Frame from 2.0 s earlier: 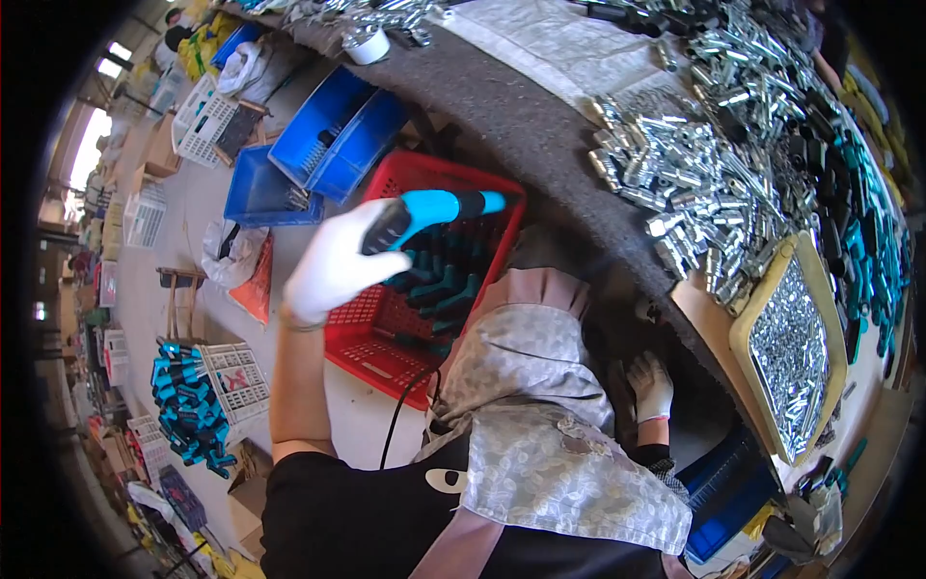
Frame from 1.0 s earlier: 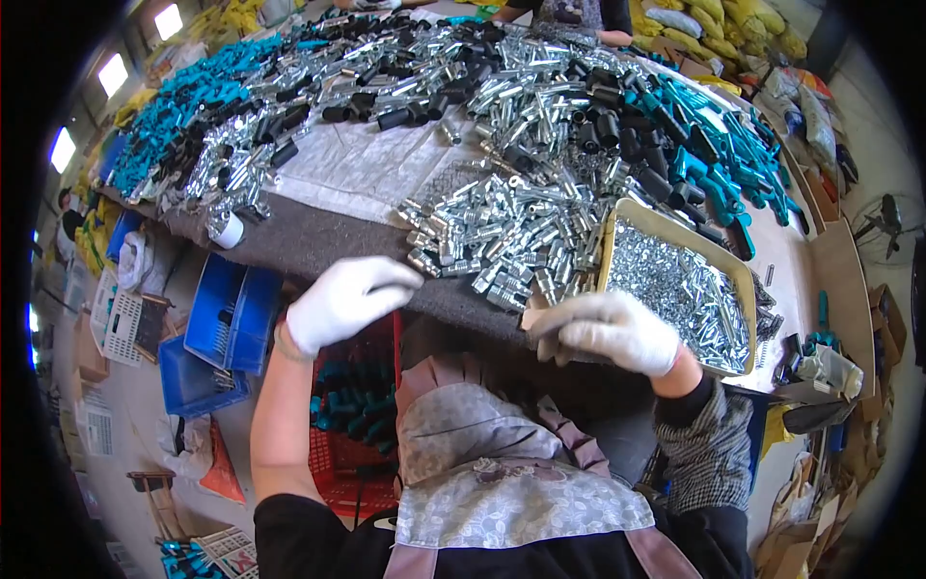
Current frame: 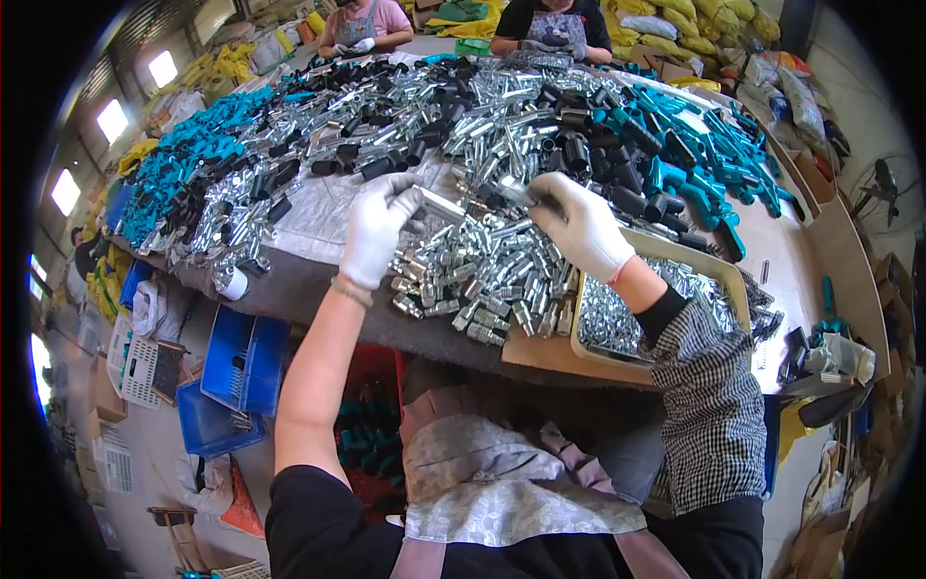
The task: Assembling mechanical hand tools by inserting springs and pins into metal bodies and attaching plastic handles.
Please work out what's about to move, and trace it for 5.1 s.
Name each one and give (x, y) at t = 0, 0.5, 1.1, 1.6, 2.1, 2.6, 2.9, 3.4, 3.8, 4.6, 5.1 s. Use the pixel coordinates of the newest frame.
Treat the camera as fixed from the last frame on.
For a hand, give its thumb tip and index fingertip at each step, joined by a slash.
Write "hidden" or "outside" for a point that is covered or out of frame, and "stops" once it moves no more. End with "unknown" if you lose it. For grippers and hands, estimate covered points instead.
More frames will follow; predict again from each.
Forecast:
slim metal tube: (438, 204) (430, 295) hidden hidden (486, 404) (538, 415) (537, 402) (537, 379) (536, 361) (554, 445) (537, 448)
cylindrical metal tool body: (517, 195) (470, 290) (450, 390) (445, 382) (495, 342) (554, 358) (550, 372) (572, 307) (536, 298) (578, 446) (552, 455)
coil spring: hidden hidden hidden hidden (612, 251) (599, 358) (592, 370) (587, 386) (582, 395) hidden hidden
left hand: (421, 190)/(425, 183) (428, 307)/(428, 284) (459, 411)/(458, 381) (474, 401)/(464, 377) (514, 343)/(514, 340) (586, 366)/(582, 345) (578, 381)/(569, 364) (583, 312)/(576, 298) (560, 296)/(548, 263) (561, 462)/(577, 430) (549, 471)/(557, 451)
right hand: (535, 214)/(535, 196) (495, 300)/(500, 281) (442, 213)/(433, 208) (540, 196)/(537, 194) (626, 246)/(611, 239) (643, 353)/(610, 346) (605, 396)/(588, 382) (599, 421)/(581, 407) (594, 422)/(583, 400) (595, 446)/(576, 437) (695, 424)/(692, 418)

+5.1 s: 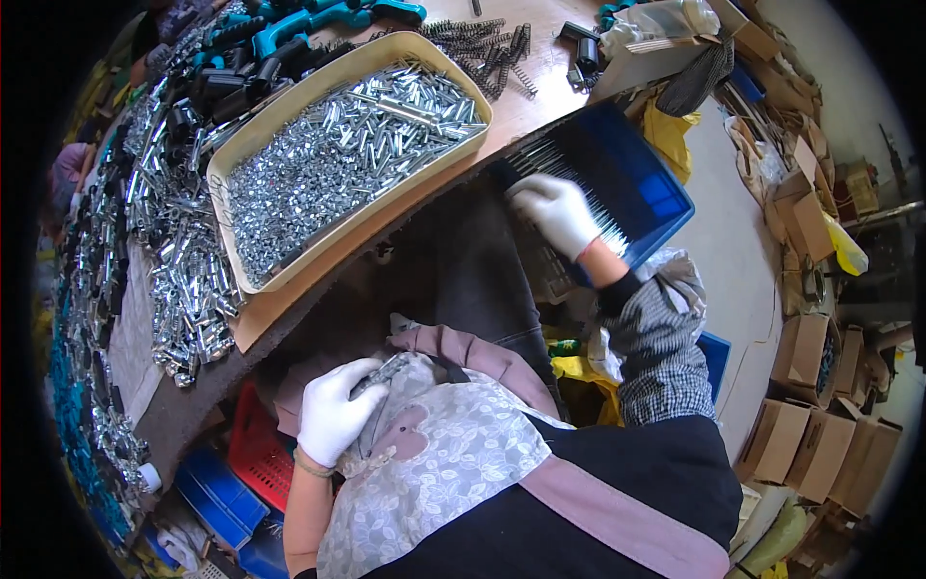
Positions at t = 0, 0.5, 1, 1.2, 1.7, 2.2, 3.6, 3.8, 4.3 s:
slim metal tube: (351, 386) (355, 392) (360, 383) (364, 386) (362, 393) (364, 380) (309, 411) (314, 425) (334, 433)
cylindrical metal tool body: (373, 376) (375, 369) (380, 361) (384, 365) (383, 370) (382, 360) (320, 372) (331, 386) (358, 400)
coil spring: hidden hidden hidden hidden hidden hidden (328, 339) (343, 358) (371, 376)
thin metal rod: hidden hidden hidden hidden hidden (575, 173) (366, 355) (385, 313) (380, 363)
left hand: (385, 393)/(376, 368) (371, 406)/(362, 374) (375, 396)/(366, 364) (380, 397)/(371, 365) (383, 400)/(374, 369) (376, 392)/(371, 360) (326, 404)/(308, 375) (341, 418)/(316, 390) (358, 427)/(341, 399)
right hand: (516, 207)/(510, 202) (507, 139)/(507, 124) (496, 138)/(499, 116) (498, 139)/(495, 120) (534, 181)/(531, 177) (567, 188)/(567, 185) (381, 343)/(377, 340) (411, 290)/(408, 287) (374, 387)/(368, 364)

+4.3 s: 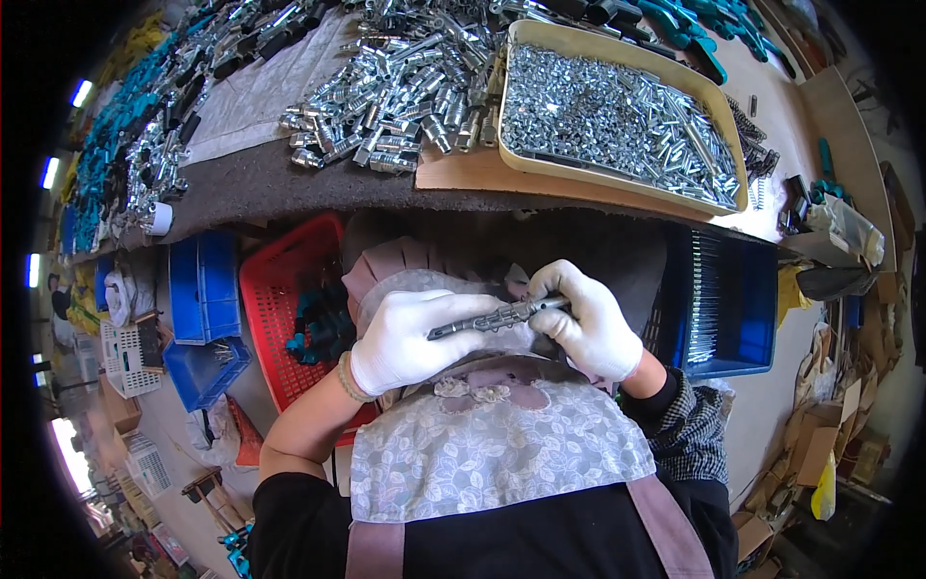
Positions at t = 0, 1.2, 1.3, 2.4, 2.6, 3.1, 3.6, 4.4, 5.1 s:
slim metal tube: (450, 329) (464, 311) (469, 309) (460, 276) (454, 293) (434, 311) (441, 315) hidden hidden
cylindrical metal tool body: (502, 317) (503, 296) (509, 295) (509, 263) (510, 278) (493, 289) (496, 299) hidden hidden
coil spring: (534, 307) hidden hidden (534, 254) (541, 270) (528, 277) (531, 289) hidden hidden
teal plastic handle: hidden hidden hidden (724, 19) (693, 70) (614, 203) (596, 289) (505, 330) (523, 306)
left hand: (478, 340)/(489, 305) (475, 318)/(485, 289) (477, 317)/(487, 287) (483, 292)/(485, 257) (480, 304)/(485, 268) (471, 321)/(470, 280) (474, 327)/(477, 288) (506, 361)/(520, 303) (508, 335)/(519, 284)
right hand: (528, 318)/(536, 294) (556, 311)/(537, 290) (554, 313)/(535, 293) (710, 13)/(709, 7) (712, 48)/(711, 22) (626, 234)/(621, 181) (608, 313)/(595, 265) (513, 334)/(503, 291) (661, 149)/(657, 145)

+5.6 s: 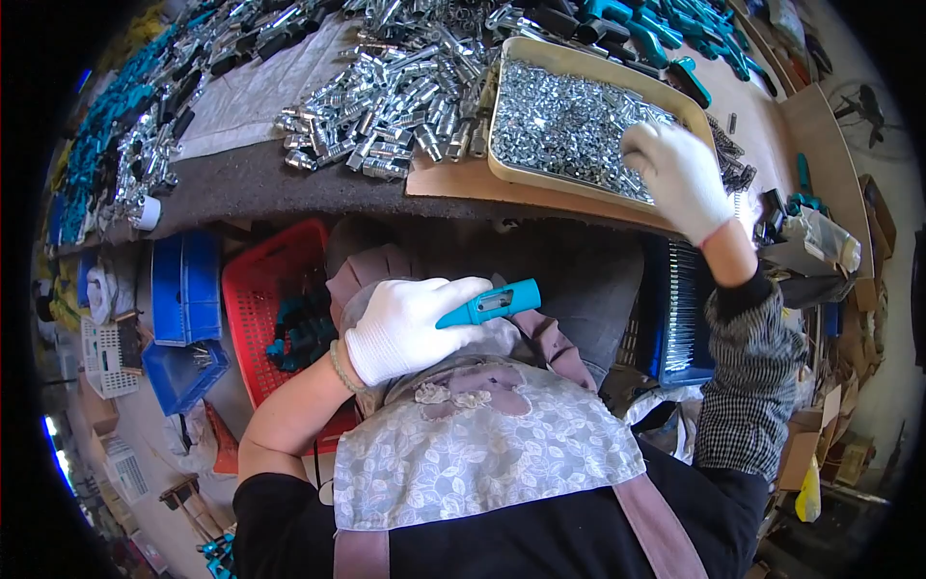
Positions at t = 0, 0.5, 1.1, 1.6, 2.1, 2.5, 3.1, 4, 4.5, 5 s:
slim metal tube: hidden hidden hidden hidden hidden hidden hidden hidden (446, 318) (409, 306)
teal plastic handle: (489, 304) (480, 308) (483, 318) (495, 310) (483, 316) (486, 327) (475, 313) (491, 274) (484, 221) (468, 215)
small metal pin: (627, 155) hidden hidden hidden hidden (513, 299) hidden hidden hidden hidden
small metal rivet: hidden hidden hidden hidden hidden hidden hidden (593, 134) (492, 236) hidden
left hand: (482, 333)/(488, 288) (485, 328)/(483, 293) (488, 340)/(496, 297) (463, 330)/(481, 293) (462, 338)/(471, 299) (475, 349)/(502, 279) (474, 335)/(489, 259) (473, 311)/(477, 262) (467, 250)/(479, 217) (449, 254)/(455, 211)
right hand: (624, 165)/(623, 157) (507, 305)/(502, 296) (494, 327)/(504, 309) (554, 351)/(550, 345) (564, 342)/(559, 334) (497, 310)/(496, 305) (496, 329)/(488, 294) (595, 142)/(595, 134) (496, 246)/(498, 236) (474, 231)/(472, 202)

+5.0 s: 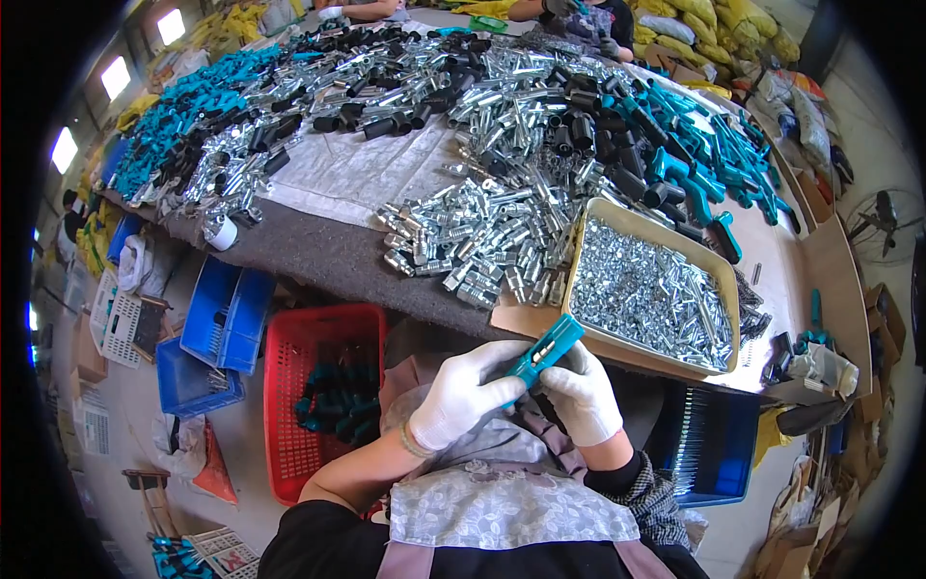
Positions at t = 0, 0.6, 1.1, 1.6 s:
slim metal tube: (480, 417) (446, 398) (454, 406) (518, 446)
teal plastic handle: (541, 355) (471, 319) (491, 335) (563, 417)
black plastic grip sleeve: (495, 166) (489, 159) (569, 301) (608, 385)
left hand: (521, 383)/(529, 348) (445, 334)/(471, 316) (470, 346)/(487, 327) (566, 398)/(577, 396)
right hand: (546, 370)/(545, 344) (491, 176)/(504, 159) (595, 296)/(578, 291) (599, 395)/(612, 345)

